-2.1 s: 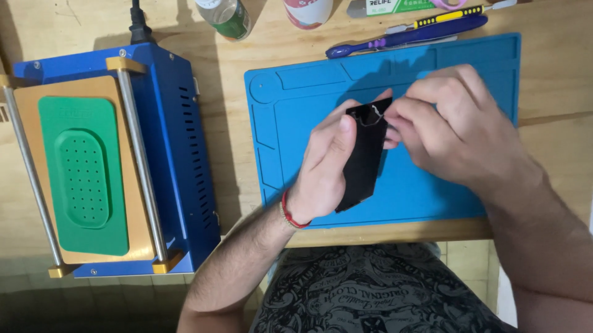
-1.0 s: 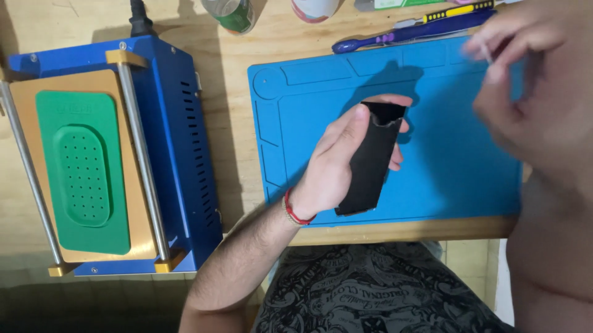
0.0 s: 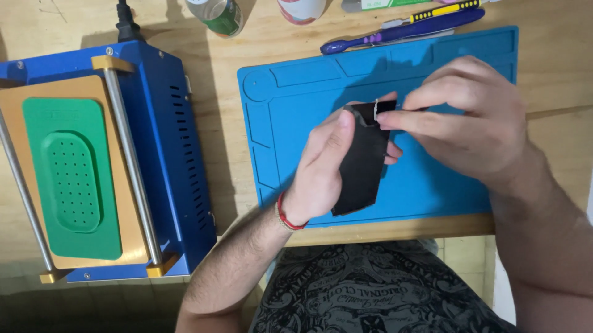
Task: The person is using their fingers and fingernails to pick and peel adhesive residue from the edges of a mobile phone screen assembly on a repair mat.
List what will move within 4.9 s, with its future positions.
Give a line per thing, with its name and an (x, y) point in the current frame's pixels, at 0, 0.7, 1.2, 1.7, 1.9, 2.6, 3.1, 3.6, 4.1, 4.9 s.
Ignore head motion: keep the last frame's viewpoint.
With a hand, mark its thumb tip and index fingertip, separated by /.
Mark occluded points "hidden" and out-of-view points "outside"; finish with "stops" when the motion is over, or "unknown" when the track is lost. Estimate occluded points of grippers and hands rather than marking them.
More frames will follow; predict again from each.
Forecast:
black phone screen assembly: (363, 159) (359, 161) (357, 156) (361, 160) (363, 159) (359, 151) (344, 129) (359, 157) (356, 157) (359, 162)
left hand: (343, 115)/(387, 103) (346, 113)/(385, 86) (338, 105)/(390, 80) (317, 119)/(400, 92) (318, 119)/(399, 93) (313, 110)/(391, 89) (289, 98)/(362, 65) (299, 113)/(388, 100) (298, 117)/(384, 100) (304, 125)/(393, 107)
right hand: (405, 109)/(381, 121) (425, 95)/(409, 112) (417, 115)/(447, 85) (419, 101)/(463, 123) (407, 106)/(424, 91) (415, 94)/(389, 106) (364, 133)/(361, 134) (381, 121)/(369, 116) (380, 117)/(359, 122) (378, 126)/(364, 136)

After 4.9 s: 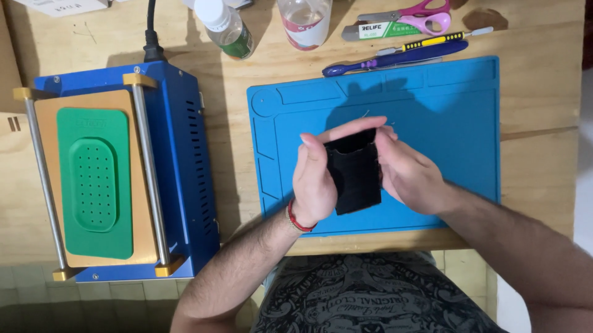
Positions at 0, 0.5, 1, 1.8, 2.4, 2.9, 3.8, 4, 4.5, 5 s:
black phone screen assembly: (355, 172) (355, 175) (360, 131) (367, 130) (368, 129) (367, 131) (362, 129) (365, 131) stops
left hand: (305, 136)/(384, 122) (309, 134)/(384, 122) (319, 74)/(374, 65) (323, 102)/(361, 98) (338, 73)/(396, 94) (333, 74)/(397, 90) (332, 69)/(390, 81) (335, 81)/(379, 99) (333, 78)/(388, 92) (338, 84)/(384, 98)
right hand: (372, 141)/(360, 150) (371, 145)/(354, 158) (399, 86)/(349, 83) (373, 119)/(363, 110) (390, 107)/(374, 102) (396, 104)/(370, 101) (387, 109)/(362, 106) (390, 103)/(362, 100) (382, 107)/(359, 106) (394, 98)/(358, 106)

